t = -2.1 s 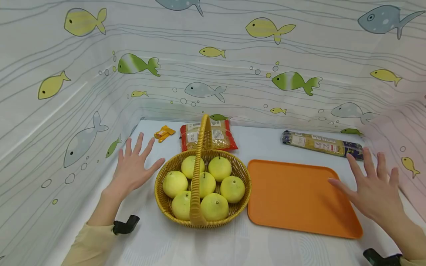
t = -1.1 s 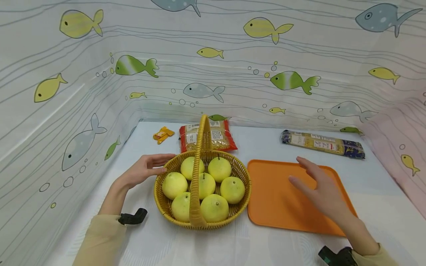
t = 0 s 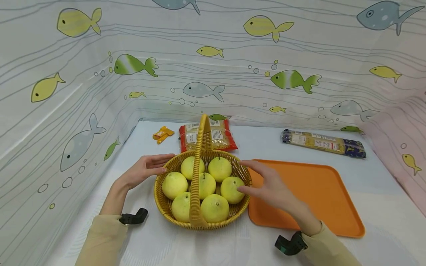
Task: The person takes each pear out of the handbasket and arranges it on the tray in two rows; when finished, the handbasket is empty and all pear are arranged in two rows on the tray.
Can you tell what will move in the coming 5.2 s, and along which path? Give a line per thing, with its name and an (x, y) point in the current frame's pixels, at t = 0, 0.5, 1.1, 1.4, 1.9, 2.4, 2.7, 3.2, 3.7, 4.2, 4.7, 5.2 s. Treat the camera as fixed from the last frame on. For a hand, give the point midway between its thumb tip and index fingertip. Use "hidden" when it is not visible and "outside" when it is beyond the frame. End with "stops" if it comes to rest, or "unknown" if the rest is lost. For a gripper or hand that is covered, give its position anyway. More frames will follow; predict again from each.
yellow-green pear: (232, 190) (232, 190) (232, 190) (233, 190) (232, 190) (233, 189) (233, 189) (233, 188) (232, 186) (235, 182) (241, 176) (250, 169)
right hand: (235, 176) (229, 182) (225, 189) (225, 189) (225, 190) (226, 190) (226, 190) (226, 188) (226, 185) (230, 181) (236, 176) (247, 168)

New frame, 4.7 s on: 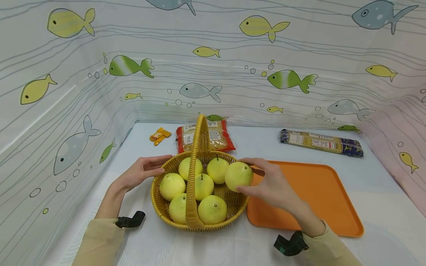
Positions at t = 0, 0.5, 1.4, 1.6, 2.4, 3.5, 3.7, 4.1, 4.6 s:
yellow-green pear: (239, 177) (248, 169) (261, 159) (262, 159) (261, 164) stops
right hand: (234, 176) (244, 168) (257, 157) (259, 157) (257, 161) stops

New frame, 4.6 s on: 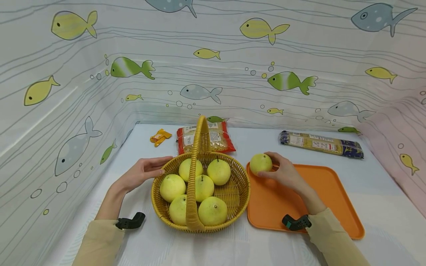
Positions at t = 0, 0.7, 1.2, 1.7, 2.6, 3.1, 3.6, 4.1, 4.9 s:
right hand: (258, 163) (257, 163) (262, 157) (258, 155) (240, 166) (225, 168) (217, 167) (213, 167) (212, 171)

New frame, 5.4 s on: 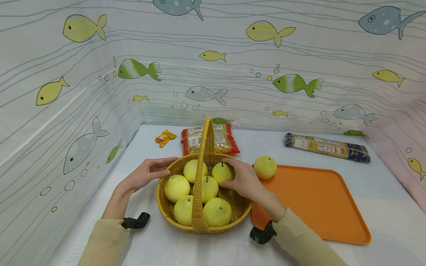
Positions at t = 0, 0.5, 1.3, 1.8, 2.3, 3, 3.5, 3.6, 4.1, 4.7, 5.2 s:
yellow-green pear with long stem: (223, 174) (223, 174) (223, 173) (224, 173) (225, 171) (227, 169) (233, 166) (236, 165) (258, 160) (277, 160) (286, 158)
right hand: (217, 173) (217, 174) (218, 173) (218, 172) (220, 170) (223, 168) (230, 164) (233, 163) (257, 157) (277, 159) (288, 157)

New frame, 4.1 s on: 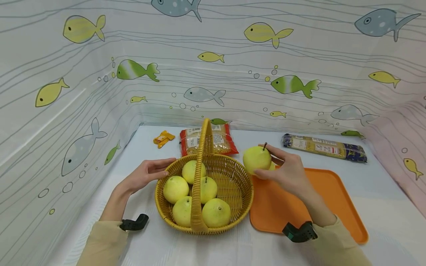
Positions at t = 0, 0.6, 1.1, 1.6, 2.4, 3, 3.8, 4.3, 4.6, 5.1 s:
yellow-green pear with long stem: (257, 160) (275, 161) (284, 158) (291, 158) (291, 164) (289, 168) stops
right hand: (255, 158) (275, 159) (286, 157) (292, 156) (292, 160) (289, 165) (285, 167) stops

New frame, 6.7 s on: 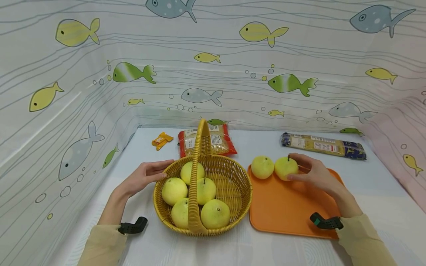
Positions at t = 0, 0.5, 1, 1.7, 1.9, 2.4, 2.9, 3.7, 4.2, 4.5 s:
right hand: (285, 166) (290, 160) (291, 156) (271, 163) (265, 166) (242, 178) (220, 191) (210, 206) (209, 212) (209, 213)

